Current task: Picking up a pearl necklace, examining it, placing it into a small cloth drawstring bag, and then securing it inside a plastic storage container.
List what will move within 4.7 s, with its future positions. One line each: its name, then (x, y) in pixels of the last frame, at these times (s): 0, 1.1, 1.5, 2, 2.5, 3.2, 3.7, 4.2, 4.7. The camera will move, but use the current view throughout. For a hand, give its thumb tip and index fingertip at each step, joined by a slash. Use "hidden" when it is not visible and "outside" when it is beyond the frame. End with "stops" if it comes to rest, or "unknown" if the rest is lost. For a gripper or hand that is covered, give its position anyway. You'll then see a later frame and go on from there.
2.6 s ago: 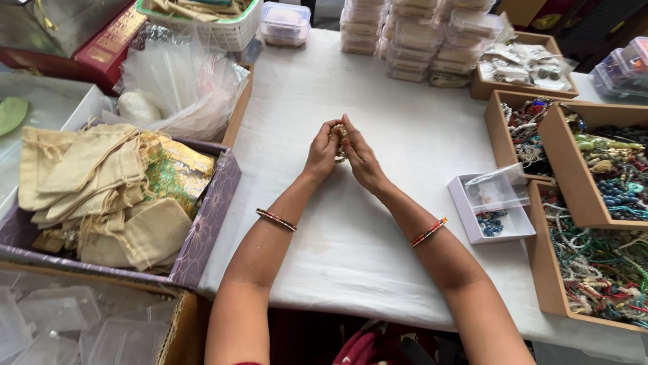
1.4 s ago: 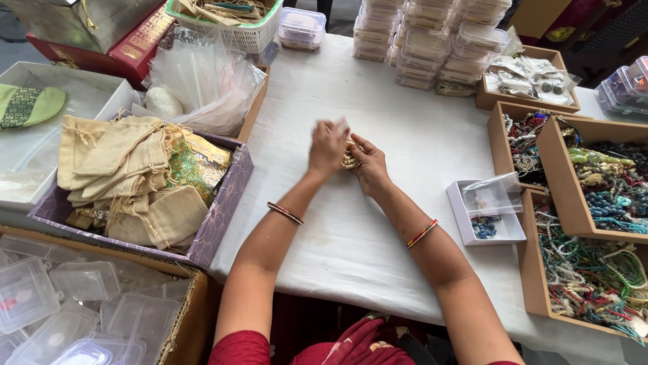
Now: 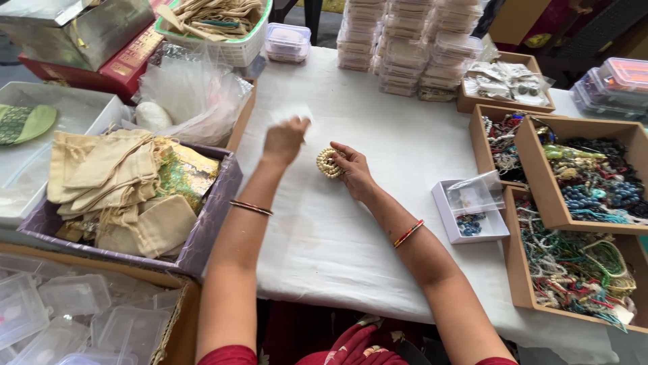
coiled pearl necklace: (329, 163) (335, 168) (333, 173) (344, 164) (345, 168) (337, 165) (348, 167) stops
small clear plastic bag: (295, 116) (315, 143) (315, 138) (319, 142) (318, 142) (317, 138) (318, 136) (337, 142) (339, 147)
left hand: (301, 134)/(303, 121) (323, 150)/(315, 130) (314, 145)/(312, 140) (327, 166)/(339, 150) (332, 170)/(344, 150) (331, 165)/(344, 149) (338, 172)/(348, 152) (327, 164)/(339, 154) (329, 167)/(329, 153)
right hand: (335, 154)/(330, 144) (337, 165)/(329, 150) (335, 170)/(324, 157) (345, 154)/(347, 145) (344, 159)/(348, 157) (336, 167)/(339, 157) (338, 172)/(346, 156) (337, 171)/(348, 156) (340, 176)/(344, 157)

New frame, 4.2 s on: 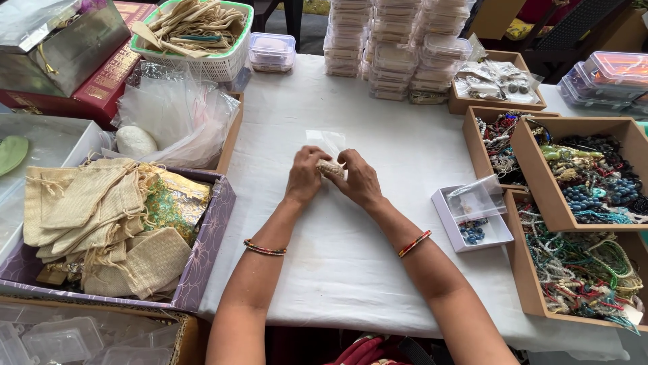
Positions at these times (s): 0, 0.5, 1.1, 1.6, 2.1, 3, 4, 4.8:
coiled pearl necklace: (331, 169) (335, 172) (329, 156) (325, 154) (330, 157) (333, 177) (328, 171) (330, 172)
small clear plastic bag: (326, 147) (329, 153) (328, 155) (319, 154) (330, 157) (331, 172) stops
left hand: (318, 170)/(329, 160) (320, 173)/(318, 159) (325, 176)/(321, 172) (323, 176)/(321, 172) (319, 160)/(316, 159) (328, 164)/(328, 163) (317, 162)/(320, 157) (322, 155)/(318, 145)
right hand: (328, 177)/(339, 161) (332, 182)/(334, 162) (337, 172)/(342, 155) (344, 165)/(342, 159) (331, 166)/(337, 151) (340, 161)/(335, 156) (330, 182)/(332, 163) (337, 167)/(338, 152)

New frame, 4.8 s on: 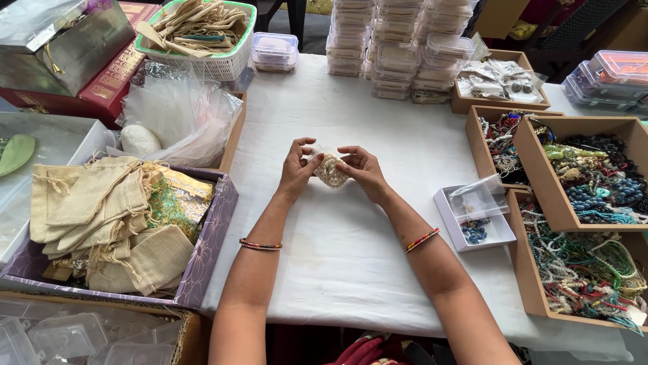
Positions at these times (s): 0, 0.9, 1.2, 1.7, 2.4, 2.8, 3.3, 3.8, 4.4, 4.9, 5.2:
coiled pearl necklace: (331, 170) (336, 166) (328, 172) (329, 167) (335, 165) (343, 164) (343, 161) (342, 162) (371, 138) (386, 146) (370, 162)
small clear plastic bag: (330, 166) (335, 165) (327, 170) (329, 167) (334, 165) (340, 164) (340, 161) (340, 162) (370, 132) (387, 139) (367, 159)
beige cloth drawstring pouch: (92, 192) (92, 192) (92, 192) (92, 192) (92, 192) (92, 192) (83, 189) (167, 119) (332, 137) (332, 131) (322, 134)
left hand: (323, 153)/(318, 143) (319, 152)/(313, 159) (324, 161)/(311, 140) (316, 154)/(318, 152) (328, 163)/(314, 130) (270, 131)/(260, 121) (159, 150)/(128, 132) (178, 108)/(161, 108) (343, 167)/(329, 150) (331, 149)/(328, 147) (325, 143)/(323, 135)
right hand: (338, 165)/(338, 150) (347, 155)/(346, 154) (338, 165)/(339, 160) (344, 157)/(342, 153) (330, 174)/(333, 151) (341, 164)/(346, 153) (338, 161)/(343, 150) (338, 162)/(343, 151) (371, 137)/(379, 135) (392, 141)/(410, 127) (376, 150)/(374, 146)

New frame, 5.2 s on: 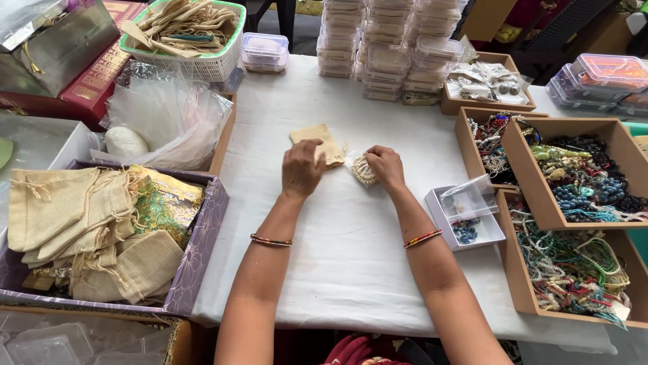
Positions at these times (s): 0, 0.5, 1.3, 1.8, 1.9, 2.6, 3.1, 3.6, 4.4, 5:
coiled pearl necklace: (364, 169) (357, 155) (344, 173) (342, 178) (340, 176) (338, 168) (336, 162) hidden hidden (330, 167)
small clear plastic bag: (361, 166) (358, 152) (343, 175) (342, 179) (340, 177) (338, 169) (337, 163) hidden hidden (330, 170)
beige cloth drawstring pouch: (317, 145) (314, 148) (318, 147) (327, 148) (324, 147) (322, 147) (311, 145) (311, 147) (303, 143) (316, 147)
left hand: (319, 152)/(316, 144) (322, 158)/(321, 158) (327, 166)/(332, 161) (329, 166)/(337, 160) (328, 168)/(335, 159) (327, 167)/(337, 156) (325, 166)/(335, 155) (325, 165)/(334, 155) (321, 165)/(333, 156) (319, 163)/(328, 152)
right hand: (370, 158)/(368, 153) (365, 156)/(371, 137) (341, 173)/(348, 151) (348, 163)/(350, 160) (338, 183)/(339, 168) (328, 169)/(335, 160) (341, 172)/(339, 153) (329, 164)/(333, 164) (327, 154)/(329, 143) (338, 157)/(334, 147)

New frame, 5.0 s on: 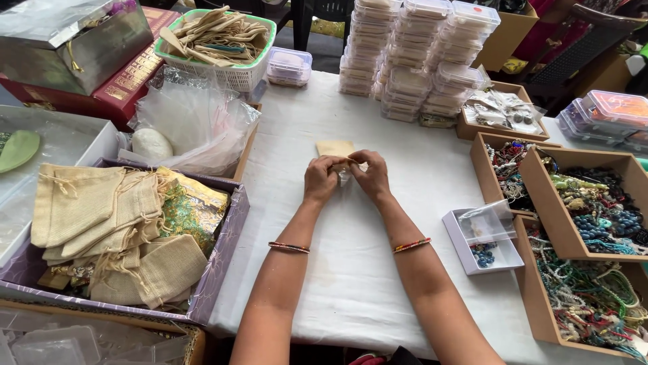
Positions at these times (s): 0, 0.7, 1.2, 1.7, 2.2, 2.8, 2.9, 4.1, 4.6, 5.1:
beige cloth drawstring pouch: (335, 153) (342, 155) (343, 154) (344, 154) (337, 156) (335, 155) (336, 153) (347, 160) (340, 163) (341, 161)
left hand: (333, 170)/(342, 160) (331, 167)/(333, 163) (331, 165)/(330, 163) (334, 166)/(332, 164) (337, 168)/(336, 166) (333, 176)/(335, 168) (333, 176)/(336, 168) (344, 173)/(342, 159) (332, 181)/(335, 177) (334, 172)/(334, 172)
right hand: (351, 166)/(349, 156) (338, 174)/(340, 167) (339, 171)/(343, 165) (343, 171)/(343, 168) (348, 162)/(354, 161) (337, 171)/(342, 163) (339, 170)/(342, 163) (352, 168)/(356, 161) (354, 189)/(350, 178) (345, 181)/(351, 170)

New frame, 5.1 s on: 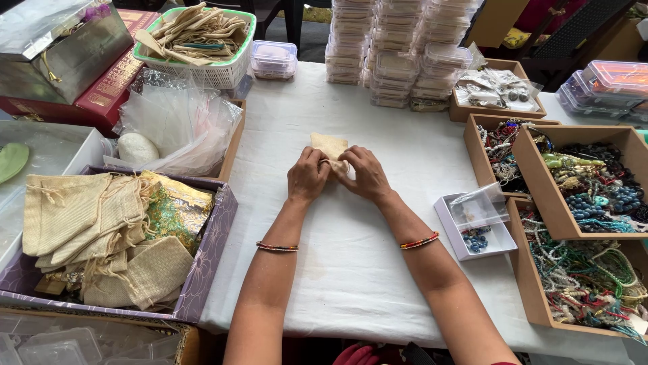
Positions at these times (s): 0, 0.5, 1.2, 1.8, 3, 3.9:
left hand: (324, 163)/(324, 164) (326, 163)/(325, 164) (320, 164)/(330, 149) (325, 169)/(332, 159) (320, 171)/(324, 162) (318, 163)/(322, 170)
right hand: (336, 172)/(341, 160) (334, 158)/(339, 152) (344, 164)/(342, 151) (340, 176)/(343, 169) (330, 154)/(326, 150) (350, 154)/(350, 153)

